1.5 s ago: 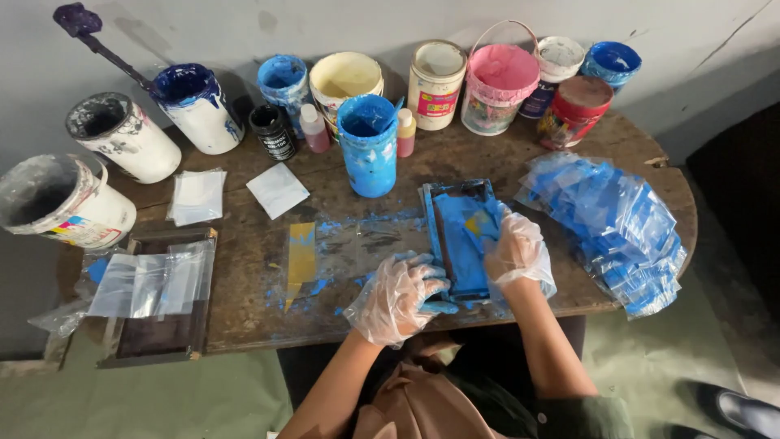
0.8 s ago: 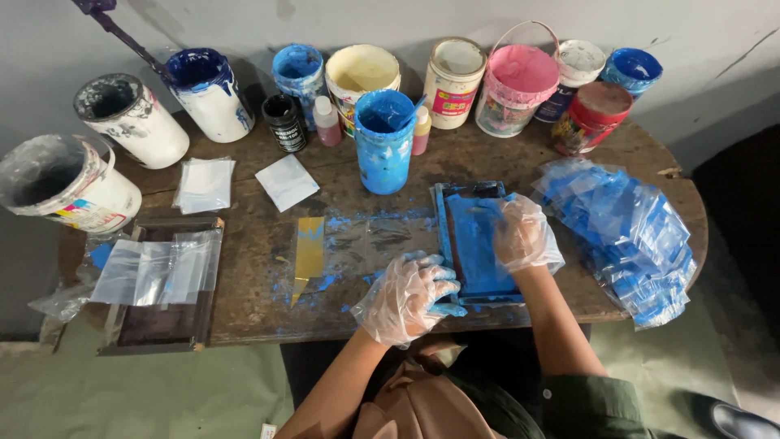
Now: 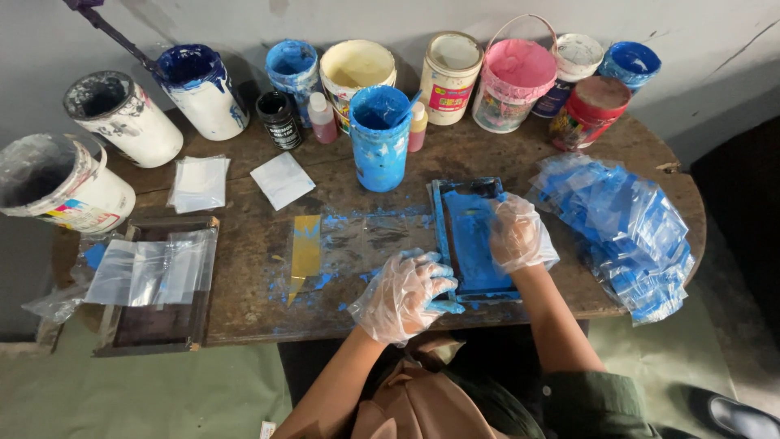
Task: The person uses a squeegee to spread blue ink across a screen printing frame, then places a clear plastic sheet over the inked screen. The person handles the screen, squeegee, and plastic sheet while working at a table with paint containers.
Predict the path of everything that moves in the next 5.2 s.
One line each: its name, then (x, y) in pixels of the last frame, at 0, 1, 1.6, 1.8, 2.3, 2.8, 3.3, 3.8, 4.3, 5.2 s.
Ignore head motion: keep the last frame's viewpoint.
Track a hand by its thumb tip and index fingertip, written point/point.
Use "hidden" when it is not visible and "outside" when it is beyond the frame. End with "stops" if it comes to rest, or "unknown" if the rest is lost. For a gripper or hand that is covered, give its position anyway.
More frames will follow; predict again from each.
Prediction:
small yellow and blue squeegee: (492, 209) (482, 217) (478, 222) (478, 229) (481, 256) (486, 266) (512, 245) (508, 245) stops
tall light-blue ink tub: (380, 139) (380, 139) (380, 139) (380, 139) (380, 139) (380, 139) (380, 139) (380, 139) (380, 139) (344, 130)
left hand: (444, 309)/(446, 292) (445, 305)/(441, 294) (450, 298)/(442, 293) (449, 298)/(442, 291) (450, 299)/(436, 296) (451, 303)/(435, 293) (449, 307)/(438, 296) (448, 308)/(444, 296) (439, 277)/(441, 258) (377, 206)/(362, 169)
right hand: (487, 216)/(494, 212) (484, 219)/(491, 206) (487, 232)/(482, 224) (493, 239)/(485, 228) (499, 269)/(491, 254) (497, 270)/(495, 264) (507, 255)/(518, 240) (520, 252)/(532, 251) (499, 287)/(499, 275) (500, 318)/(483, 293)

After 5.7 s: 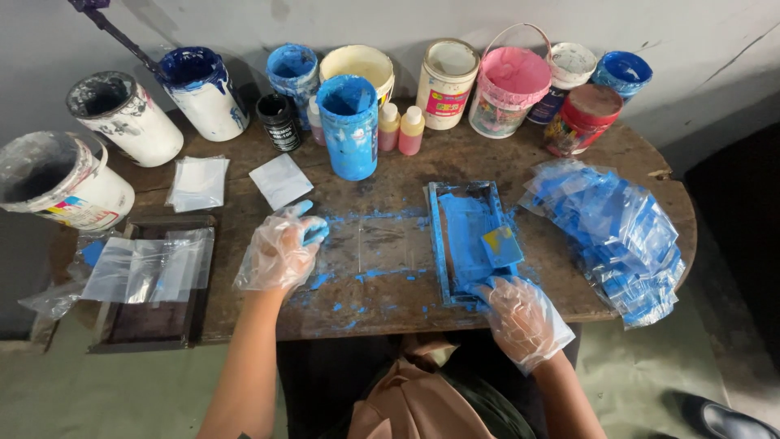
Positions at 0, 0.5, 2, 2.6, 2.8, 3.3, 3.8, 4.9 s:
blue-inked screen printing frame: (470, 241) (473, 240) (487, 227) (442, 245) stops
small yellow and blue squeegee: (501, 246) (501, 246) (520, 234) (474, 247) stops
left hand: (317, 237)/(317, 231) (309, 229)/(322, 215) (320, 249)/(327, 228) (321, 249)/(330, 228) (320, 249)/(330, 229) (320, 246)/(329, 228) (403, 277)/(398, 242) (415, 267)/(410, 256)
right hand: (498, 312)/(480, 287) (501, 311)/(479, 286) (507, 302)/(486, 284) (470, 311)/(447, 292) (473, 311)/(447, 294) (468, 312)/(446, 293) (469, 312)/(451, 288) (480, 255)/(495, 251)

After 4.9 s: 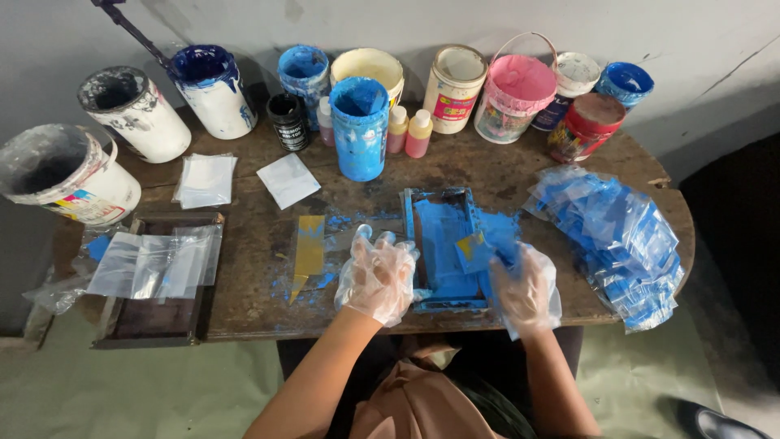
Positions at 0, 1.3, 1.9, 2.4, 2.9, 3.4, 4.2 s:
small yellow and blue squeegee: (475, 252) (450, 210) (446, 229) (449, 264) (467, 278) (483, 255) (475, 259)
left hand: (419, 268)/(414, 257) (418, 301)/(413, 256) (418, 271)/(413, 249) (412, 273)/(410, 255) (410, 274)/(416, 260) (416, 279)/(413, 265) (418, 300)/(415, 255)
right hand: (482, 257)/(497, 254) (453, 218)/(459, 211) (452, 240)/(454, 227) (462, 275)/(456, 262) (481, 285)/(479, 275) (477, 272)/(497, 252) (479, 296)/(472, 282)

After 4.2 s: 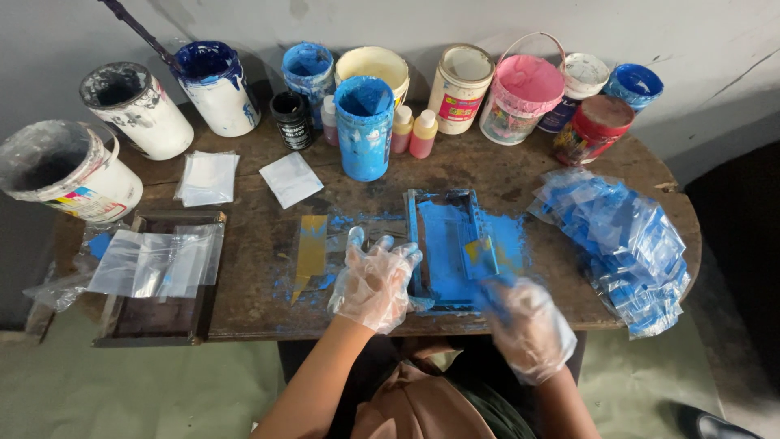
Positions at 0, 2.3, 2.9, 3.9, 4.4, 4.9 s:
blue-inked screen printing frame: (445, 250) (517, 223) (462, 235) (421, 248) stops
small yellow and blue squeegee: (481, 257) (550, 246) (498, 246) (453, 255) stops
left hand: (423, 297)/(420, 252) (303, 226)/(313, 214) (332, 246)/(331, 231) (333, 244)/(332, 231) (325, 235)/(328, 220) (386, 285)/(388, 254)
right hand: (484, 294)/(478, 280) (536, 292)/(506, 273) (486, 306)/(456, 286) (419, 357)/(417, 299) (413, 350)/(415, 298) (434, 313)/(416, 297)

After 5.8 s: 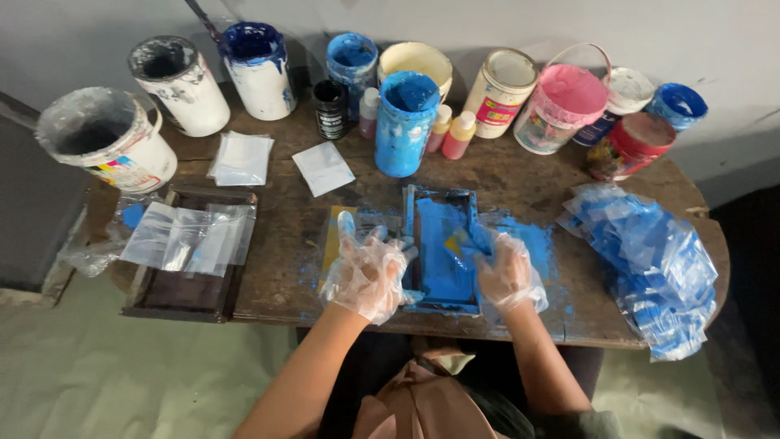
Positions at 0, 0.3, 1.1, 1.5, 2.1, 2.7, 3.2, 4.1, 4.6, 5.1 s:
blue-inked screen printing frame: (441, 250) (441, 250) (441, 250) (441, 250) (441, 250) (441, 250) (441, 250) (434, 252) (464, 235) (540, 231)
small yellow and blue squeegee: (466, 248) (456, 209) (439, 234) (440, 263) (454, 267) (473, 258) (468, 260) (468, 260) (499, 253) (577, 259)
left hand: (411, 292)/(416, 255) (408, 287)/(412, 256) (403, 287)/(412, 253) (400, 279)/(415, 255) (397, 271)/(415, 252) (410, 296)/(412, 254) (415, 307)/(411, 252) (359, 232)/(323, 185) (356, 235)/(320, 189) (353, 234)/(327, 194)
right hand: (461, 250)/(484, 234) (462, 214)/(470, 201) (455, 234)/(451, 228) (462, 270)/(451, 270) (444, 284)/(452, 267) (470, 277)/(485, 258) (464, 296)/(454, 278) (426, 361)/(431, 299) (462, 293)/(467, 297) (543, 312)/(526, 287)

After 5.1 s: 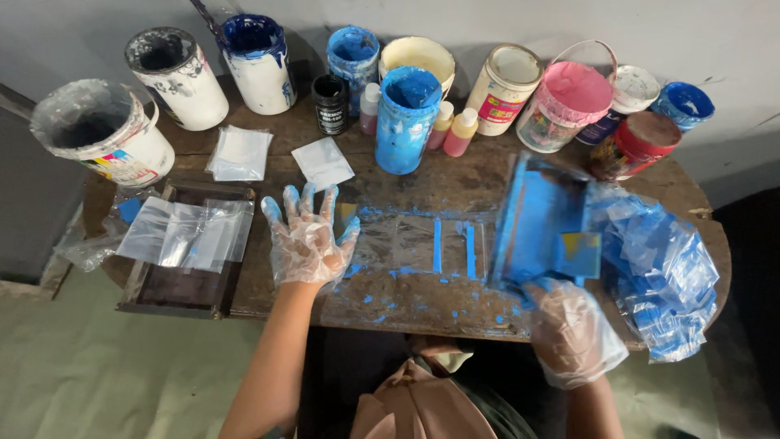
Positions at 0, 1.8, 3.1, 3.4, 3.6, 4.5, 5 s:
blue-inked screen printing frame: (542, 227) (415, 245) stops
small yellow and blue squeegee: (579, 255) (446, 255) (422, 207) (416, 218) (413, 225) (426, 273) (437, 262)
left hand: (356, 227)/(329, 187) (381, 255)/(383, 232) (378, 262)/(381, 231) (374, 257)/(380, 230) (372, 253)/(381, 230) (357, 241)/(379, 233) (364, 246)/(379, 231)
right hand: (544, 307)/(527, 282) (416, 307)/(414, 294) (427, 210)/(438, 193) (434, 211)/(409, 216) (423, 230)/(426, 220) (414, 284)/(421, 272) (443, 278)/(453, 264)

